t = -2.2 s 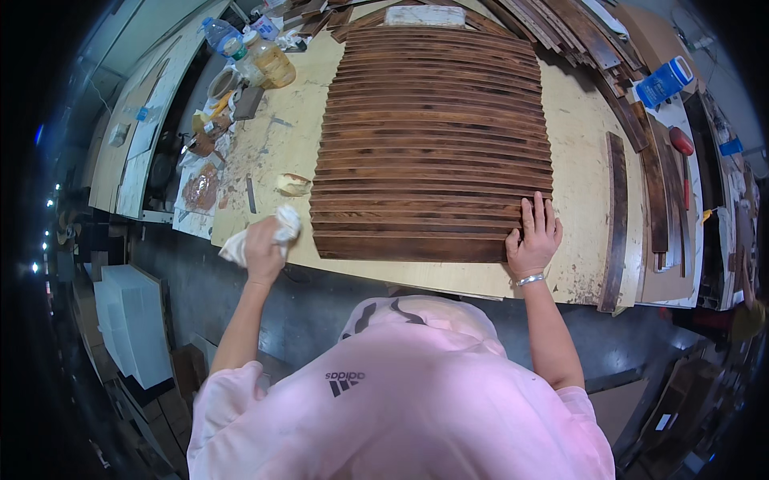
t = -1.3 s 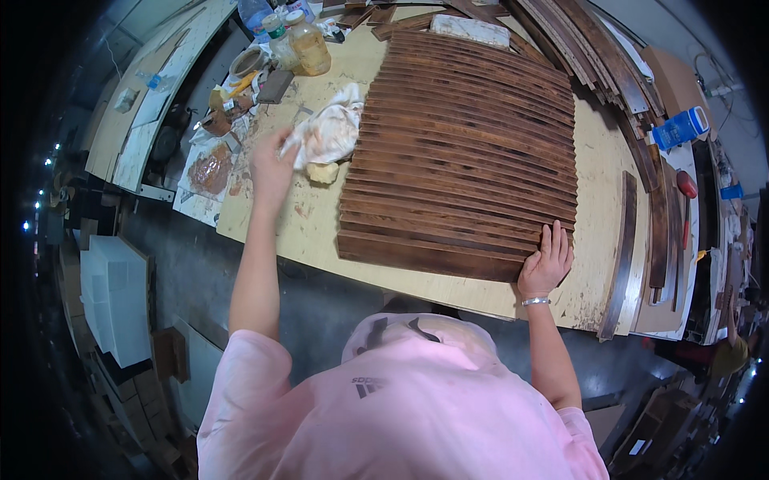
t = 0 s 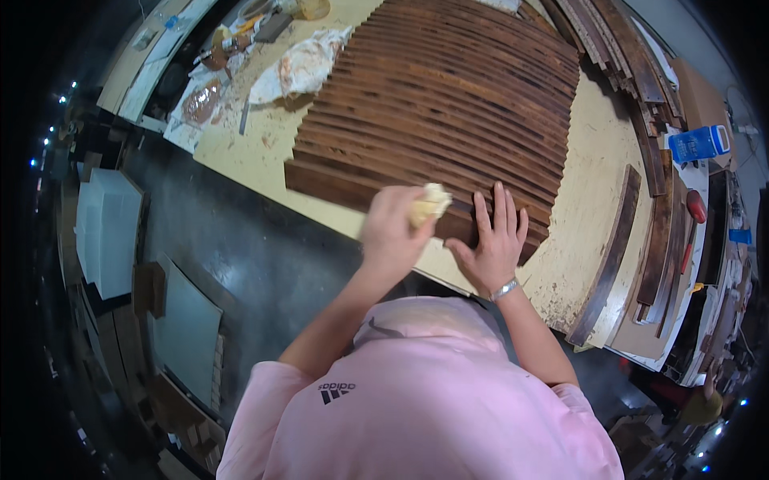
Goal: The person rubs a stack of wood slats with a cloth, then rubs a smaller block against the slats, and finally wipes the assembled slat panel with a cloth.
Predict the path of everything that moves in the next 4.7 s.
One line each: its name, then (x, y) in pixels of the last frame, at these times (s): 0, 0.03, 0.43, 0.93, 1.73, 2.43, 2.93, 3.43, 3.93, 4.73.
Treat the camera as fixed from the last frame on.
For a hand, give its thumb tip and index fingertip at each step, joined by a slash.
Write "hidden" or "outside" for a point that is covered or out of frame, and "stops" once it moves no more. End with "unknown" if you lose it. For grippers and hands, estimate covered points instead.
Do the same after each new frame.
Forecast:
stained white cloth: (300, 67) (300, 67) (300, 67) (300, 67) (300, 67) (300, 67) (319, 66) (460, 175) (420, 183) (277, 149)
small yellow sponge block: (429, 205) (441, 209) (402, 198) (326, 175) (496, 218) (253, 128) stops
left hand: (423, 216)/(420, 192) (424, 219)/(423, 196) (381, 203)/(377, 186) (326, 185)/(313, 169) (503, 236)/(501, 215) (257, 131)/(243, 123) (315, 80)/(313, 64) (461, 212)/(469, 181) (416, 206)/(423, 184) (281, 162)/(283, 146)
right hand: (452, 241)/(481, 191) (453, 239)/(482, 190) (456, 231)/(488, 188) (455, 233)/(486, 187) (500, 251)/(546, 217) (501, 246)/(551, 215) (505, 253)/(558, 223) (486, 242)/(524, 193) (485, 232)/(529, 187) (481, 234)/(527, 187)

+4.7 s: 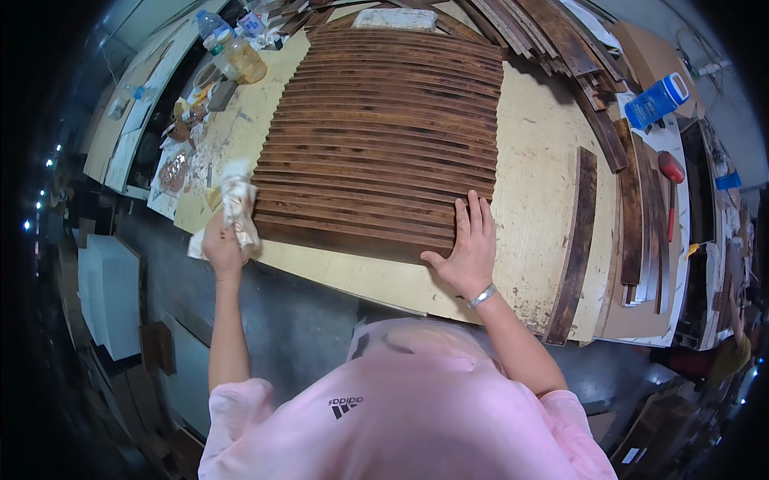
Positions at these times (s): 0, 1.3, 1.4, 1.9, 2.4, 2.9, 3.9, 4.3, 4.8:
stained white cloth: (234, 211) (223, 185) (240, 158) (437, 170) (442, 164) (452, 148) (450, 148) (309, 118) (434, 122)
left hand: (241, 222)/(240, 207) (214, 190)/(217, 184) (236, 159)/(240, 147) (433, 214)/(459, 198) (428, 202)/(451, 186) (435, 179)/(456, 163) (444, 174)/(462, 162) (300, 133)/(312, 121) (438, 143)/(461, 125)
right hand: (427, 256)/(461, 200) (435, 263)/(466, 194) (439, 256)/(474, 195) (441, 239)/(482, 198) (426, 223)/(480, 190) (447, 191)/(489, 162) (452, 191)/(489, 167) (452, 189)/(492, 167) (457, 147)/(502, 134)

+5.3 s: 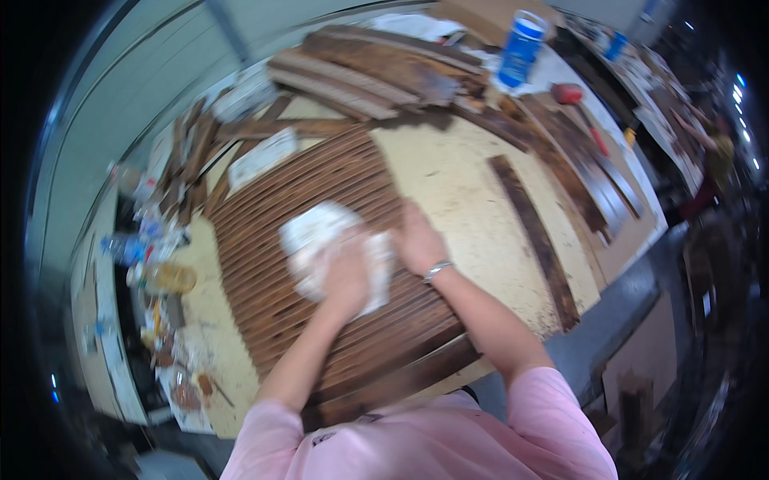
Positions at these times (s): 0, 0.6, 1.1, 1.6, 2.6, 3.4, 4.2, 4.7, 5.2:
stained white cloth: (335, 254) (245, 288) (226, 316) (250, 324) (294, 350) (306, 226) (254, 200) (214, 230) (332, 150)
left hand: (362, 260)/(360, 235) (241, 270)/(245, 259) (232, 314)/(229, 296) (256, 319)/(251, 302) (282, 376)/(291, 356) (288, 218)/(296, 200) (263, 195)/(259, 177) (216, 236)/(213, 223) (341, 157)/(341, 135)
right hand: (394, 230)/(412, 202) (407, 224)/(418, 197) (406, 225)/(411, 198) (417, 389)/(397, 371) (410, 371)/(399, 326) (382, 164)/(386, 140) (354, 150)/(354, 128) (356, 148)/(355, 129) (360, 145)/(360, 126)

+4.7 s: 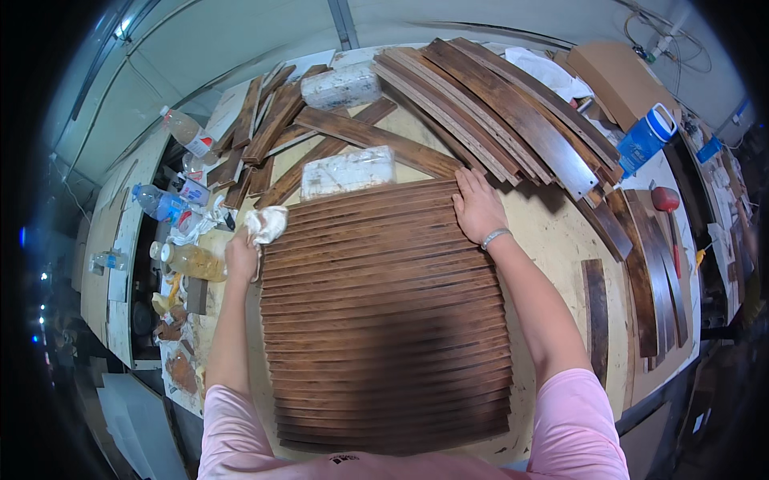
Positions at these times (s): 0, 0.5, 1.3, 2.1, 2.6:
stained white cloth: (264, 227) (427, 187) (434, 201) (300, 224) (359, 197)
left hand: (264, 235)/(265, 218) (436, 200)/(443, 174) (463, 217)/(459, 193) (308, 221)/(306, 202) (384, 215)/(394, 196)
right hand: (456, 196)/(460, 172) (461, 194)/(466, 171) (474, 190)/(471, 186) (477, 185)/(474, 190) (481, 184)/(478, 192)

